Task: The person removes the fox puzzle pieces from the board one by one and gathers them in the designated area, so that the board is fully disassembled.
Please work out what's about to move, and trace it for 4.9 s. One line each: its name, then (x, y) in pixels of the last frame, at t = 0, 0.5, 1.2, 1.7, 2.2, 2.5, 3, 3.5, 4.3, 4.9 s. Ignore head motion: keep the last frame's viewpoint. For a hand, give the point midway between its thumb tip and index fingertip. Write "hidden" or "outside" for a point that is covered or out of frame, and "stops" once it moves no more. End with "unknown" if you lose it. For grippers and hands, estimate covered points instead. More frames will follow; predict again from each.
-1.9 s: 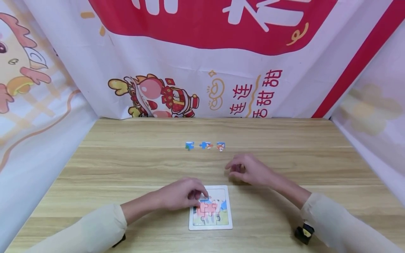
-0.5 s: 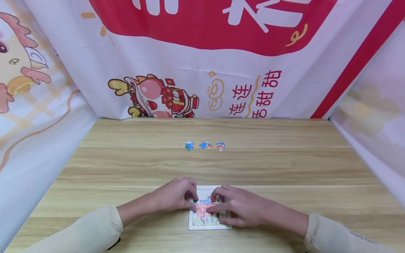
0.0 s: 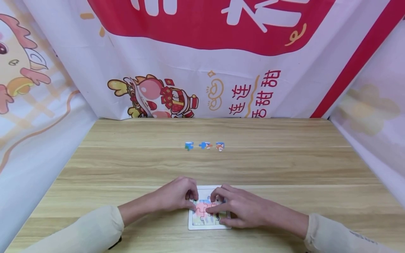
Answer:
orange puzzle piece with dark green edge: (199, 208) (199, 206) (200, 205) (200, 205) (200, 206) (200, 206) (197, 195) (193, 181) (192, 172) (190, 161)
left hand: (194, 205) (194, 204) (194, 201) (194, 204) (194, 203) (194, 204) (191, 193) (189, 178) (186, 167) (185, 158)

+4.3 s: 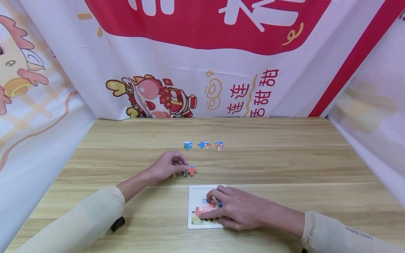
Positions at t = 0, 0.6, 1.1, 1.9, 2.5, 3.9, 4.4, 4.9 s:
orange puzzle piece with dark green edge: (190, 171) (189, 161) (188, 157) stops
left hand: (185, 166) (184, 157) (183, 154) (185, 154) (185, 155) (194, 206) (199, 203) (205, 201)
right hand: (205, 217) (205, 217) (205, 217) (205, 216) (205, 217) (205, 218) (214, 217) (214, 225)

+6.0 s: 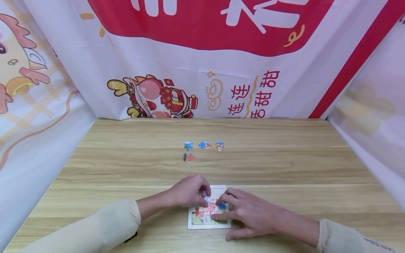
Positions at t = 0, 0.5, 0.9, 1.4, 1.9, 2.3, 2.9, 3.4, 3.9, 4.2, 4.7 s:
orange puzzle piece with blue-white tab: (209, 206) (209, 206) (209, 206) (210, 203) (210, 194) (209, 188) (207, 174) (207, 164) (206, 160) stops
left hand: (206, 201) (206, 201) (205, 200) (206, 194) (208, 186) (207, 180) (205, 166) (204, 157) (204, 154) stops

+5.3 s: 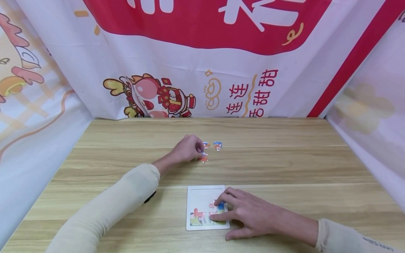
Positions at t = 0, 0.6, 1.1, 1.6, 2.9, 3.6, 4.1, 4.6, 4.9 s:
blue, white and orange puzzle piece: (218, 207) (218, 207) (218, 207) (218, 207) (218, 206) (217, 206) (217, 206) (217, 200) (218, 193)
left hand: (201, 155) (201, 159) (201, 187) (202, 211) (206, 217) stops
right hand: (213, 227) (213, 227) (215, 217) (215, 204) (212, 204) (213, 204) (213, 201) (214, 195) (215, 189)

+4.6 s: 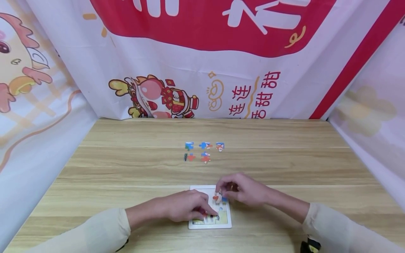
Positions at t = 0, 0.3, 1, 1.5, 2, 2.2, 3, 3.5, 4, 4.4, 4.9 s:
blue, white and orange puzzle piece: (220, 199) (220, 192) (224, 170) (222, 161) (220, 157) stops
left hand: (208, 216) (208, 216) (206, 216) (206, 216) (206, 216) (206, 215) (206, 216) (205, 214) (199, 209) (197, 212) (196, 213)
right hand: (216, 194) (217, 188) (221, 166) (220, 157) (218, 154) (217, 154) (216, 154) (222, 158) (224, 183) (218, 205) (215, 219)

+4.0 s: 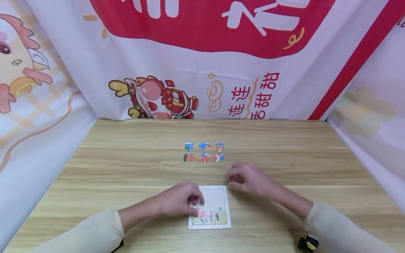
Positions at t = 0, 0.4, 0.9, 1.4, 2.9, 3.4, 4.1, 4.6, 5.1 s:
yellow-green puzzle piece with orange tab: (197, 220) (197, 220) (197, 220) (198, 218) (197, 212) (195, 202) (188, 184) (186, 174) (186, 171)
left hand: (198, 210) (196, 212) (196, 214) (195, 214) (192, 205) (193, 196) (187, 180) (183, 168) (183, 169)
right hand: (223, 183) (218, 205) (214, 220) stops

